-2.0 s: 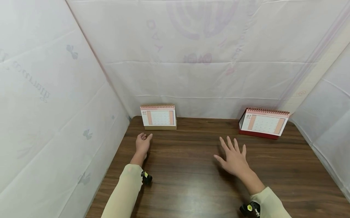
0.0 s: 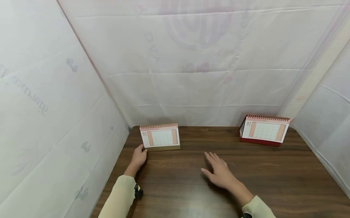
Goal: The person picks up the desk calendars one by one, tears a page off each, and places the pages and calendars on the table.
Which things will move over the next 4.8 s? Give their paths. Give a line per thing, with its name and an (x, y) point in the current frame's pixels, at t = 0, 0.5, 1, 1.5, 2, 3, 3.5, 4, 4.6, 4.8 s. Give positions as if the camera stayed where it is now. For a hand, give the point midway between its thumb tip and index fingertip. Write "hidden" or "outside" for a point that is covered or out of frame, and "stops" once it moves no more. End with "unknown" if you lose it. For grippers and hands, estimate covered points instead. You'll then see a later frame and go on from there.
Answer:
right hand: (199, 161) (185, 156) (176, 153) (173, 151) (172, 152) (174, 151) (172, 150) (172, 153) (175, 154) (174, 154)

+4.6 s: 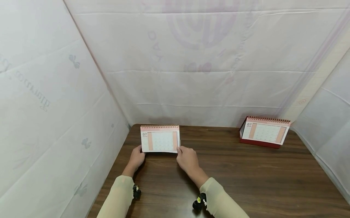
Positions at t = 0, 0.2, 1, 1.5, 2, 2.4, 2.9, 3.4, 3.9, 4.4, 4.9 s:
July calendar page: (161, 139) (161, 140) (160, 139) (160, 140) (159, 141) (159, 138) (162, 135) (160, 136) (160, 134) stops
right hand: (174, 153) (174, 153) (168, 146) (169, 143) (168, 143) (165, 145) (166, 147) (167, 145) (167, 144) stops

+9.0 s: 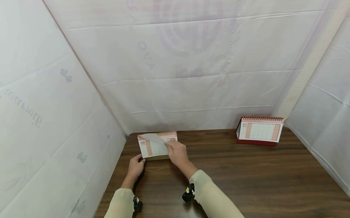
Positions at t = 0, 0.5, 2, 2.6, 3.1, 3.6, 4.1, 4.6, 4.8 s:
July calendar page: (155, 139) (155, 137) (156, 135) (156, 134) (158, 133) (160, 132) (164, 131) (167, 131) (169, 131)
right hand: (162, 148) (164, 148) (164, 145) (164, 144) (163, 142) (163, 141) (168, 143) (167, 139) (168, 139)

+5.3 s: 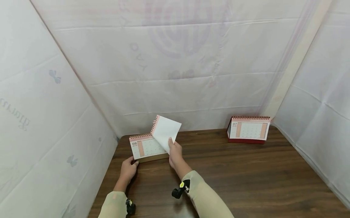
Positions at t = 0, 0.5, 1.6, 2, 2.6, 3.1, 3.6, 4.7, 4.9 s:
July calendar page: (166, 131) (164, 131) (155, 140) (160, 132) (165, 128) (167, 128) (169, 127) stops

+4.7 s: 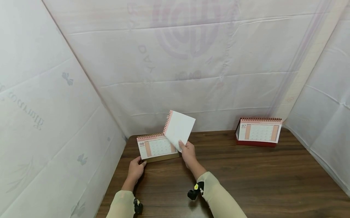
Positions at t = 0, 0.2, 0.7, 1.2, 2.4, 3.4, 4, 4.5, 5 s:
July calendar page: (179, 128) (179, 129) (182, 129) (183, 130) (173, 129) (169, 134) (187, 127) stops

